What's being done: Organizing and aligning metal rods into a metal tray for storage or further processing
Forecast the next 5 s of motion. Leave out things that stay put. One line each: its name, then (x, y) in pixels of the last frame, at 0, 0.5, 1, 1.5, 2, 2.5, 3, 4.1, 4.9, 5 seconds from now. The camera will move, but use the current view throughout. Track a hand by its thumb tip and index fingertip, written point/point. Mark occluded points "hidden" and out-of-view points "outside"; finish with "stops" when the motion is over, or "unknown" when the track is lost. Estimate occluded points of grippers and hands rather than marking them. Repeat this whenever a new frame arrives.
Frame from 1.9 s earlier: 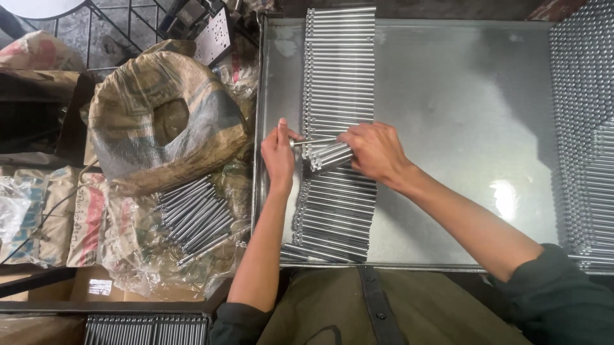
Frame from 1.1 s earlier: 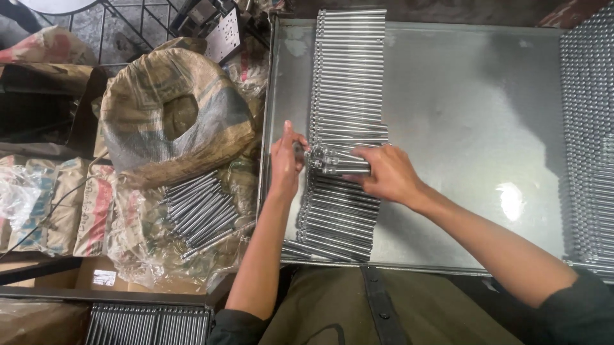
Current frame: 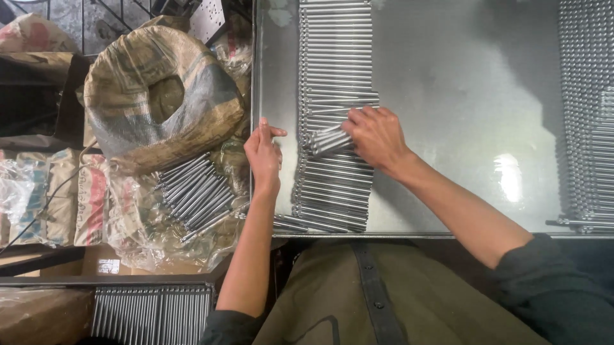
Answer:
bundle of steel rods: (334, 140) (340, 155) (331, 165) (328, 145) (325, 154) (338, 149) (323, 149) (325, 158) (316, 152) (318, 150)
left hand: (263, 122)/(282, 138) (293, 117)/(311, 144) (292, 129)/(306, 152) (270, 116)/(291, 131) (273, 119)/(288, 136) (295, 115)/(305, 141) (291, 117)/(306, 140) (274, 129)/(304, 151) (289, 115)/(307, 134) (287, 116)/(305, 136)
right hand: (360, 144)/(355, 137) (332, 180)/(342, 177) (339, 181)/(340, 164) (336, 168)/(339, 158) (337, 165)/(330, 152) (329, 168)/(326, 167) (345, 159)/(334, 145) (326, 172)/(331, 167) (327, 167)/(327, 154) (323, 165)/(323, 157)

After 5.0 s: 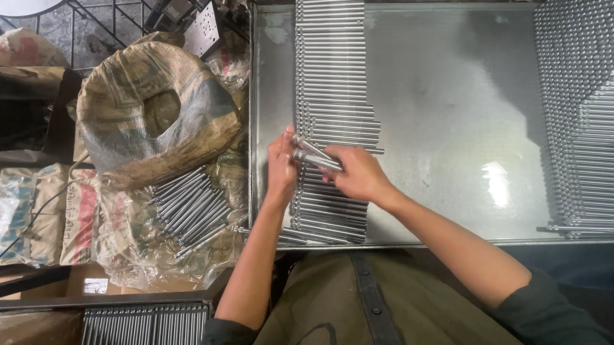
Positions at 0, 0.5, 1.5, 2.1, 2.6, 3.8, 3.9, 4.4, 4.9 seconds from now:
small round metal ring gauge: hidden hidden hidden hidden hidden (296, 43) (299, 44) (311, 24) (327, 0)
left hand: (289, 125)/(307, 145) (273, 125)/(293, 140) (286, 137)/(307, 155) (294, 139)/(312, 161) (267, 114)/(279, 133) (312, 38)/(293, 12) (313, 42)/(296, 14) (308, 37)/(296, 12) outside
right hand: (325, 174)/(326, 165) (349, 166)/(327, 152) (333, 176)/(328, 171) (327, 175)/(319, 169) (350, 169)/(338, 152) (357, 31)/(391, 10) (355, 29)/(382, 9) (358, 18)/outside (347, 7)/(342, 0)

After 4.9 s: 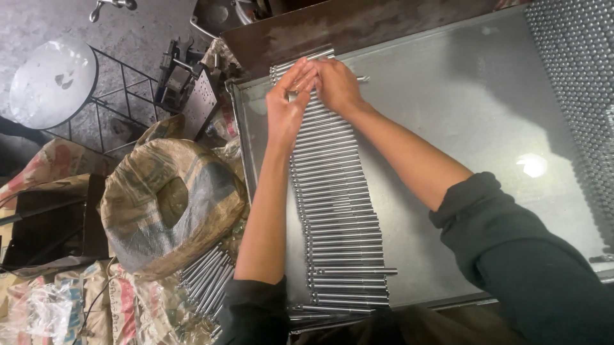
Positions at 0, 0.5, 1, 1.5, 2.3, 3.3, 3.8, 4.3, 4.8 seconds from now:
small round metal ring gauge: (292, 96) (253, 131) (267, 114) (271, 145) (279, 203) (253, 238) (252, 238) (307, 216) (286, 211)
bundle of steel rods: hidden hidden hidden hidden hidden (564, 140) (482, 152) (347, 219) (326, 212)
single steel rod: (345, 80) (352, 75) (312, 50) hidden hidden hidden hidden hidden hidden
left hand: (309, 90)/(301, 59) (267, 125)/(255, 106) (280, 114)/(260, 89) (288, 114)/(267, 90) (276, 191)/(277, 193) (244, 223)/(253, 230) (250, 220)/(259, 229) (300, 187)/(307, 213) (280, 187)/(293, 207)
right hand: (318, 80)/(311, 76) (348, 71)/(366, 79) (301, 53)/(294, 48) (322, 77)/(341, 53) outside (555, 153)/(567, 127) (469, 166)/(483, 153) (341, 242)/(344, 236) (322, 237)/(325, 232)

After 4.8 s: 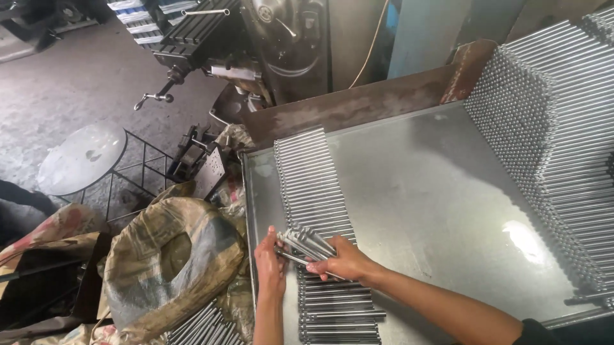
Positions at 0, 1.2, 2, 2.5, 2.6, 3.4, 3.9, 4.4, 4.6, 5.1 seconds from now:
bundle of steel rods: (311, 246) (307, 258) (312, 266) (314, 270) (313, 272) (319, 270) (315, 282) stops
left hand: (274, 228)/(284, 245) (269, 236)/(287, 251) (263, 243)/(281, 252) (286, 245)/(299, 266) (283, 247)/(296, 266) (267, 256)/(283, 269) (291, 259)/(302, 280) (281, 259)/(294, 275) stops
right hand: (307, 268)/(310, 265) (332, 269)/(324, 257) (336, 268)/(320, 258) (317, 288)/(318, 285) (315, 288)/(320, 290) (337, 280)/(325, 270) (315, 297)/(320, 298) (316, 293)/(315, 290) (314, 295)/(317, 299) (318, 289)/(315, 288)

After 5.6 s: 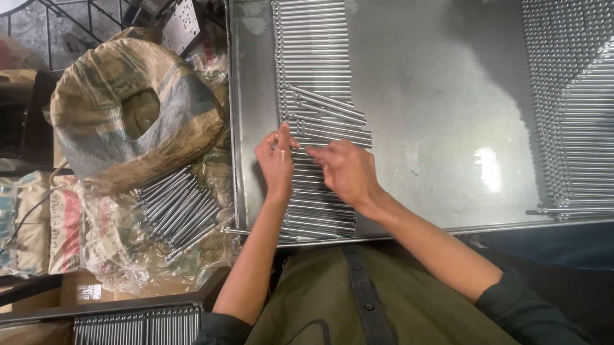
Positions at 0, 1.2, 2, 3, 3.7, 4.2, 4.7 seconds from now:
small round metal ring gauge: hidden (278, 90) (279, 134) (253, 149) (295, 141) (276, 138) hidden
bundle of steel rods: hidden hidden hidden (515, 114) (374, 142) (315, 143) (309, 151)
left hand: (283, 124)/(296, 148) (293, 87)/(276, 60) (283, 119)/(279, 115) (238, 136)/(259, 143) (287, 119)/(304, 133) (271, 117)/(280, 134) (259, 112)/(276, 130)
right hand: (323, 162)/(310, 156) (320, 94)/(357, 58) outside (506, 111)/(517, 100) (363, 161)/(368, 163) (309, 166)/(320, 170) (328, 162)/(326, 149)

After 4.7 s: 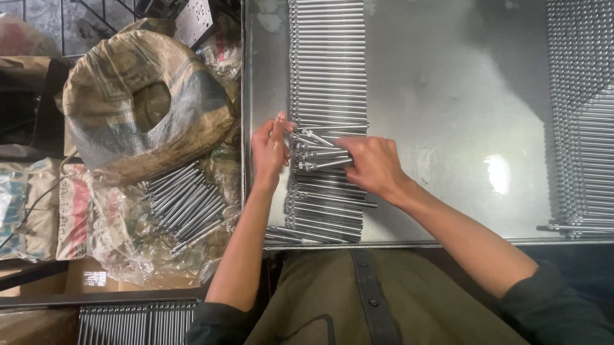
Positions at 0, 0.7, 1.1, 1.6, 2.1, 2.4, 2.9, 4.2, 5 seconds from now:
bundle of steel rods: (324, 154) (322, 166) (328, 168) (320, 169) (318, 178) (324, 166) (315, 184) (313, 187) (311, 190)
left hand: (278, 113)/(294, 132) (260, 122)/(281, 143) (296, 137)/(307, 163) (267, 136)/(287, 153) (283, 151)/(296, 172) (258, 147)/(281, 165) (295, 155)/(309, 177) (273, 152)/(289, 168) (282, 149)/(298, 172)
right hand: (343, 167)/(342, 154) (339, 178)/(332, 167) (326, 188)/(329, 185) (345, 179)/(328, 163) (331, 200)/(330, 179) (349, 184)/(336, 167) (322, 203)/(320, 191) (335, 198)/(321, 186) (310, 196)/(303, 195)

